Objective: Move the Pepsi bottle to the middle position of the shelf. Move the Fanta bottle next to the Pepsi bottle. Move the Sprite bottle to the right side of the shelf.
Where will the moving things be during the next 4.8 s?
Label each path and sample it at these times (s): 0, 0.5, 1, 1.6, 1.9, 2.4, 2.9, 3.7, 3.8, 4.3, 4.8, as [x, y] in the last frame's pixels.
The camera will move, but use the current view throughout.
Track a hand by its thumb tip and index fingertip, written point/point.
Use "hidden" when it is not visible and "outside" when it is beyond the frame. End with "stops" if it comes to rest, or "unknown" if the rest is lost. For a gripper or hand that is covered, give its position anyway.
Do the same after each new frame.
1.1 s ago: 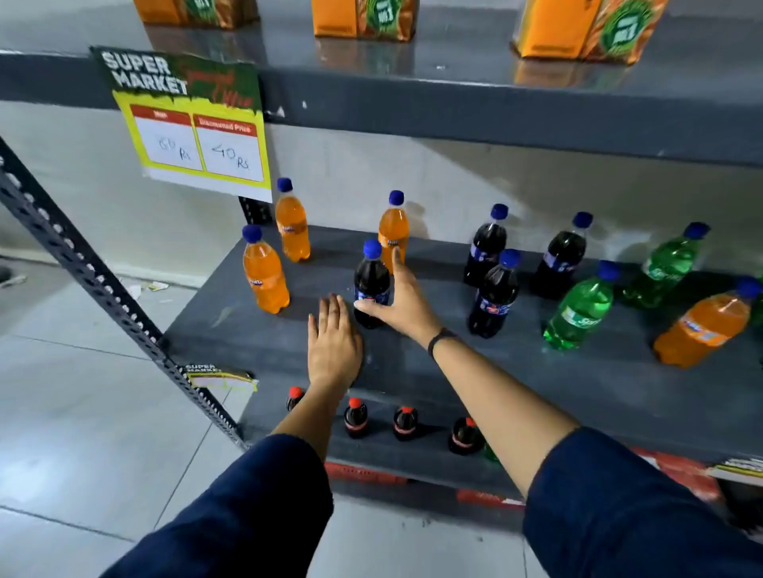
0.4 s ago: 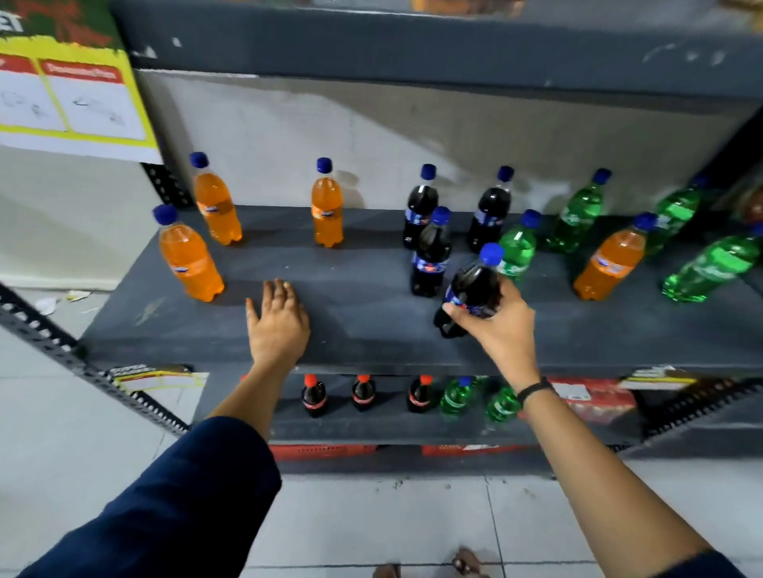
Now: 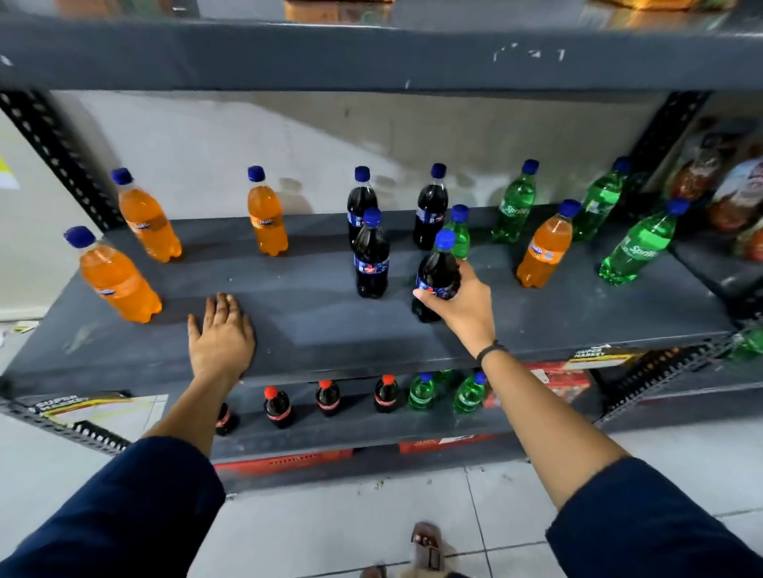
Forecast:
orange Fanta bottle: [546, 248] [546, 248] [547, 261] [320, 291] [266, 259] stops
green Sprite bottle: [457, 236] [457, 236] [457, 236] [457, 236] [457, 236] [457, 236] [457, 236] [532, 246] [539, 246] stops
left hand: [240, 317]/[224, 297] [241, 317]/[226, 296] [240, 317]/[224, 297] [240, 317]/[224, 296] [239, 317]/[224, 296] [242, 320]/[233, 302] [345, 292]/[325, 269] [345, 296]/[331, 277] stops
right hand: [414, 291]/[440, 263] [515, 267]/[575, 259] [511, 283]/[538, 277] [289, 318]/[317, 290] [248, 290]/[276, 268] [301, 312]/[322, 288] [481, 286]/[497, 271] [505, 268]/[528, 255] [512, 267]/[536, 255] [517, 282]/[563, 264] [412, 310]/[435, 286]

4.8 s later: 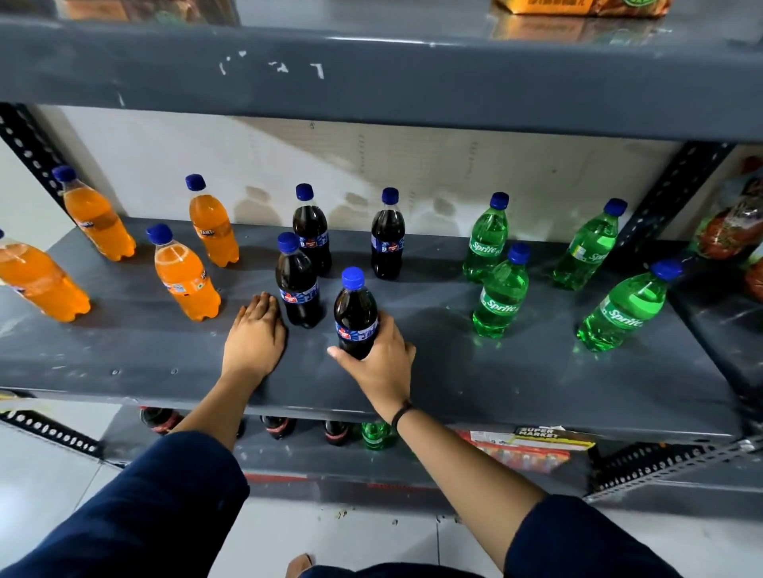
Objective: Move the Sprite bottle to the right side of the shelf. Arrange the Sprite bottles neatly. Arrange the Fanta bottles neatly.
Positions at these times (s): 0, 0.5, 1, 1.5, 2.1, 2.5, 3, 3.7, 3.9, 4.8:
Pepsi bottle with blue cap: [355, 317] [389, 292] stops
green Sprite bottle: [625, 309] [625, 309] [625, 309] [625, 309] [625, 309] [601, 312] [601, 306] [603, 309] [604, 311] hidden
left hand: [277, 319]/[270, 295] [295, 325]/[274, 294] [319, 319]/[283, 304] [319, 326]/[282, 306] [426, 380]/[416, 350] [508, 337]/[475, 300] [516, 330]/[480, 312] [517, 331]/[481, 313] [517, 334]/[480, 313] [134, 339]/[108, 329]
right hand: [332, 349]/[370, 323] [360, 326]/[403, 299] [367, 325]/[403, 302] [365, 325]/[403, 299] [528, 353]/[554, 353] [583, 344]/[641, 329] [597, 336]/[636, 320] [594, 337]/[634, 327] [594, 343]/[637, 327] [201, 346]/[222, 318]

